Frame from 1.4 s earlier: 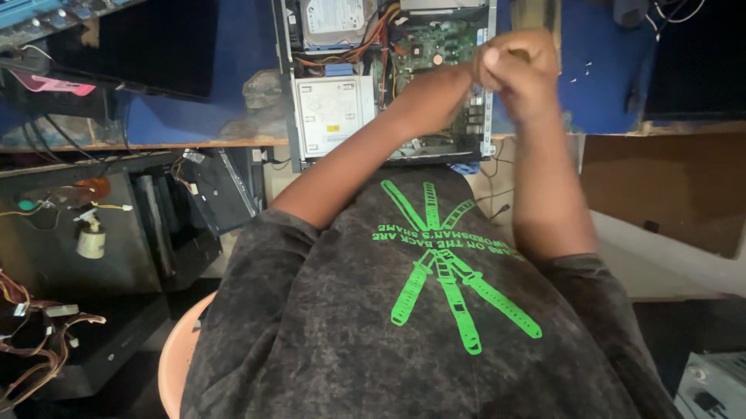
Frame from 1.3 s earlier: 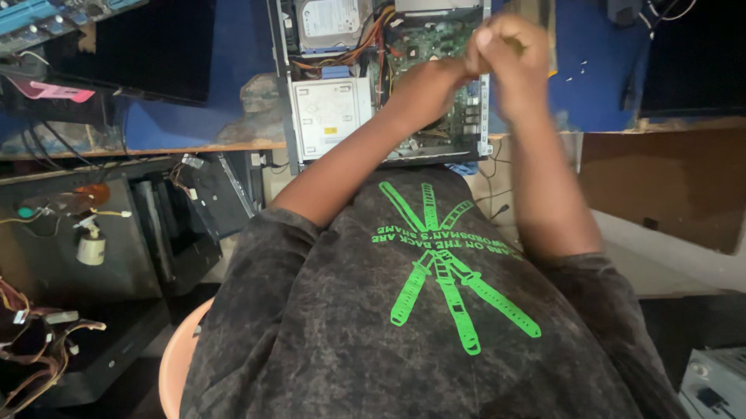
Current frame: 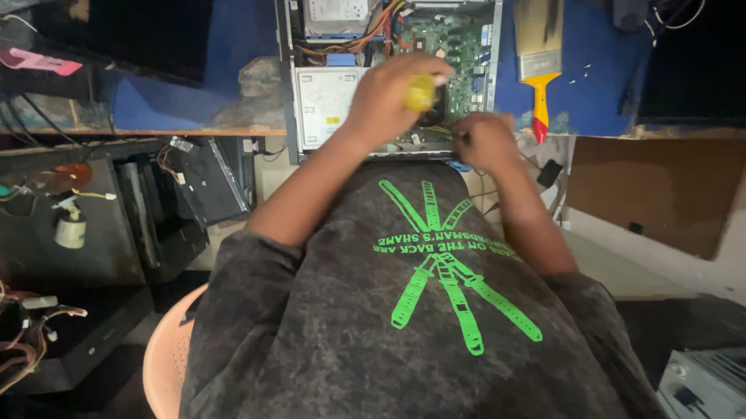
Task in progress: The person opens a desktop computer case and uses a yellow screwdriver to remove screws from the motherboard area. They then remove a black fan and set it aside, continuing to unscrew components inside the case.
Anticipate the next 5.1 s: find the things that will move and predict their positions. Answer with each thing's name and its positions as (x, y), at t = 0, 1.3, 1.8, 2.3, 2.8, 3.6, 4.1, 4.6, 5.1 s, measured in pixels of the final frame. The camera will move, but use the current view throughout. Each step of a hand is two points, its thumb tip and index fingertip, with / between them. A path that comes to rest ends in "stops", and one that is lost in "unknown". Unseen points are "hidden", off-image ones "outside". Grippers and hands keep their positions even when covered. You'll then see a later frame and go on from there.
yellow screwdriver: (421, 93) (350, 88) (352, 84) (367, 83) (401, 90) (382, 91) (363, 91) (375, 71) (372, 69)
left hand: (429, 87)/(442, 72) (381, 89)/(379, 81) (384, 87)/(383, 78) (394, 104)/(393, 93) (411, 110)/(410, 102) (401, 109)/(402, 100) (390, 101)/(392, 93) (390, 99)/(393, 94) (388, 95)/(392, 86)
right hand: (462, 133)/(463, 129) (453, 137)/(454, 139) (452, 140)/(455, 139) (452, 136)/(454, 132) (436, 140)/(441, 138) (429, 134)/(426, 130) (416, 141)/(414, 127) (431, 134)/(447, 116) (419, 129)/(428, 118)

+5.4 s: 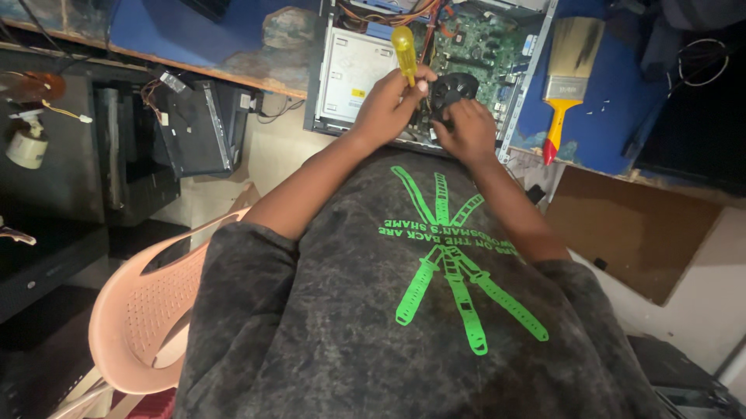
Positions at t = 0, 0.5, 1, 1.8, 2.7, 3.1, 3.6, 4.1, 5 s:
yellow screwdriver: (409, 68) (396, 68) (391, 69) (471, 89) (481, 112) (486, 121) (460, 123) (456, 127) (448, 135)
left hand: (426, 86)/(431, 75) (417, 81)/(423, 72) (416, 85)/(420, 77) (462, 105)/(466, 89) (459, 131)/(466, 120) (454, 123)/(464, 108) (429, 126)/(435, 118) (423, 150)/(432, 126) (429, 130)/(431, 111)
right hand: (436, 125)/(449, 118) (431, 121)/(442, 111) (435, 126)/(447, 109) (476, 109)/(491, 69) (522, 116)/(522, 141) (462, 134)/(488, 114) (476, 108)/(450, 117) (449, 133)/(463, 154) (443, 158)/(455, 132)

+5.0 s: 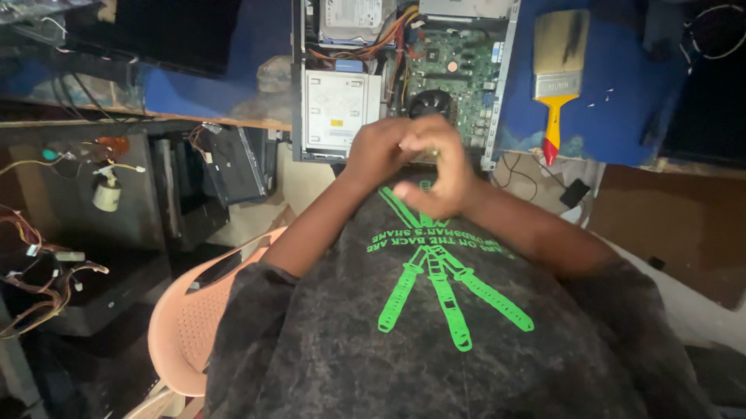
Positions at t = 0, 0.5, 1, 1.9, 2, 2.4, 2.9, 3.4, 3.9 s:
yellow screwdriver: (427, 151) (427, 147) (427, 142) (417, 155) (413, 151) (373, 144) (393, 146) (414, 138) (397, 141)
left hand: (419, 146)/(417, 128) (414, 147)/(415, 135) (414, 145)/(415, 131) (410, 154)/(413, 141) (410, 146)/(404, 137) (415, 129)/(401, 118) (407, 147)/(410, 130) (415, 133)/(410, 121) (414, 139)/(417, 130)
right hand: (405, 179)/(420, 152) (403, 157)/(414, 144) (425, 157)/(420, 140) (425, 154)/(416, 163) (443, 131)/(410, 135) (443, 139)/(440, 76) (443, 139)/(442, 74) (438, 140)/(439, 75) (439, 138)/(437, 83)

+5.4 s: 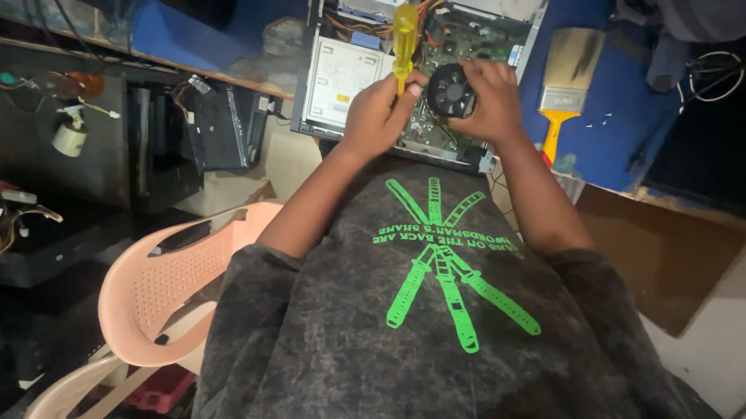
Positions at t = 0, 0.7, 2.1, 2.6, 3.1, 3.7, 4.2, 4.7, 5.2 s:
yellow screwdriver: (402, 61) (394, 107) (377, 106) (371, 110) (356, 100) (360, 80) (394, 100) (392, 94) (391, 88)
black CPU cooler fan: (451, 92) (459, 109) (644, 116) (649, 120) (649, 106) stops
yellow and black power cable: hidden hidden (436, 118) (436, 118) (436, 118) (436, 118) (433, 112) (432, 108) (433, 88)
left hand: (416, 88)/(421, 80) (388, 129)/(391, 122) (384, 134)/(388, 133) (381, 140)/(385, 138) (372, 129)/(377, 126) (351, 108)/(345, 111) (378, 121)/(371, 118) (379, 117)/(372, 116) (380, 113)/(374, 112)
right hand: (454, 121)/(460, 62) (449, 138)/(475, 85) (634, 97)/(692, 108) (627, 111)/(698, 107) (619, 96)/(708, 95) (463, 150)/(464, 132) (468, 147)/(467, 142) (467, 151)/(471, 147) (446, 126)/(455, 114)

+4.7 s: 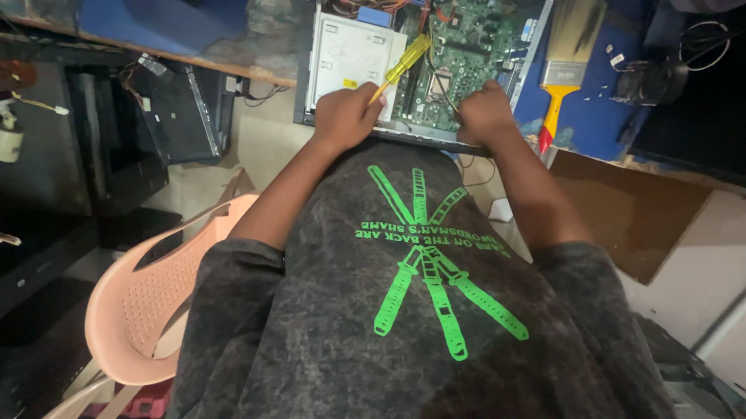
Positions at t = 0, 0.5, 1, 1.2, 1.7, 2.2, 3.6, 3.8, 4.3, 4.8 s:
yellow screwdriver: (394, 74) (393, 69) (362, 51) (356, 53) (369, 53) (370, 53) (367, 54) (369, 53) (371, 62) (372, 60)
yellow and black power cable: (443, 91) (456, 74) (438, 92) stops
left hand: (381, 100)/(372, 100) (382, 97)/(374, 95) (356, 90)/(354, 84) (351, 90)/(351, 84) (357, 86)/(352, 82) (359, 86)/(350, 84) (353, 87)/(346, 86) (356, 88)/(346, 88) (366, 97)/(347, 90) (365, 101)/(347, 90)
right hand: (467, 131)/(471, 126) (451, 107)/(460, 94) (412, 120)/(427, 90) (410, 122)/(412, 109) (406, 98)/(405, 91) (395, 58)/(420, 55) (392, 57)/(409, 61) (393, 56)/(406, 67) (397, 54)/(405, 68) (400, 53)/(405, 60)

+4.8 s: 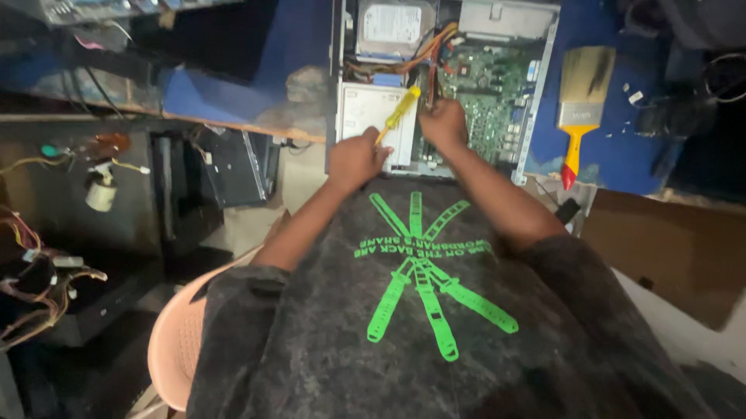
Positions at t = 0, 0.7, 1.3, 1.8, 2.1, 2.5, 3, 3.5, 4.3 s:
yellow screwdriver: (396, 115) (404, 86) (414, 90) (414, 86) (412, 87) (411, 84) (376, 80) (366, 84) (348, 103)
yellow and black power cable: (420, 162) (420, 162) (420, 162) (420, 162) (420, 162) (420, 162) (420, 162) (420, 162) (355, 137)
multicolored cable bundle with white connector: (432, 81) (431, 77) (430, 88) (428, 86) (421, 91) (414, 97) (396, 88) (372, 99) (372, 99)
left hand: (391, 151)/(375, 142) (411, 144)/(384, 115) (412, 153)/(388, 114) (414, 153)/(388, 114) (415, 153)/(387, 114) (413, 145)/(388, 109) (386, 109)/(372, 104) (371, 113)/(363, 105) (366, 153)/(346, 130)
right hand: (422, 107)/(427, 113) (417, 105)/(434, 106) (426, 100)/(428, 107) (423, 99)/(429, 104) (422, 105)/(427, 114) (441, 82)/(444, 89) (402, 66)/(416, 87) (436, 100)/(439, 117) (380, 94)/(375, 98)

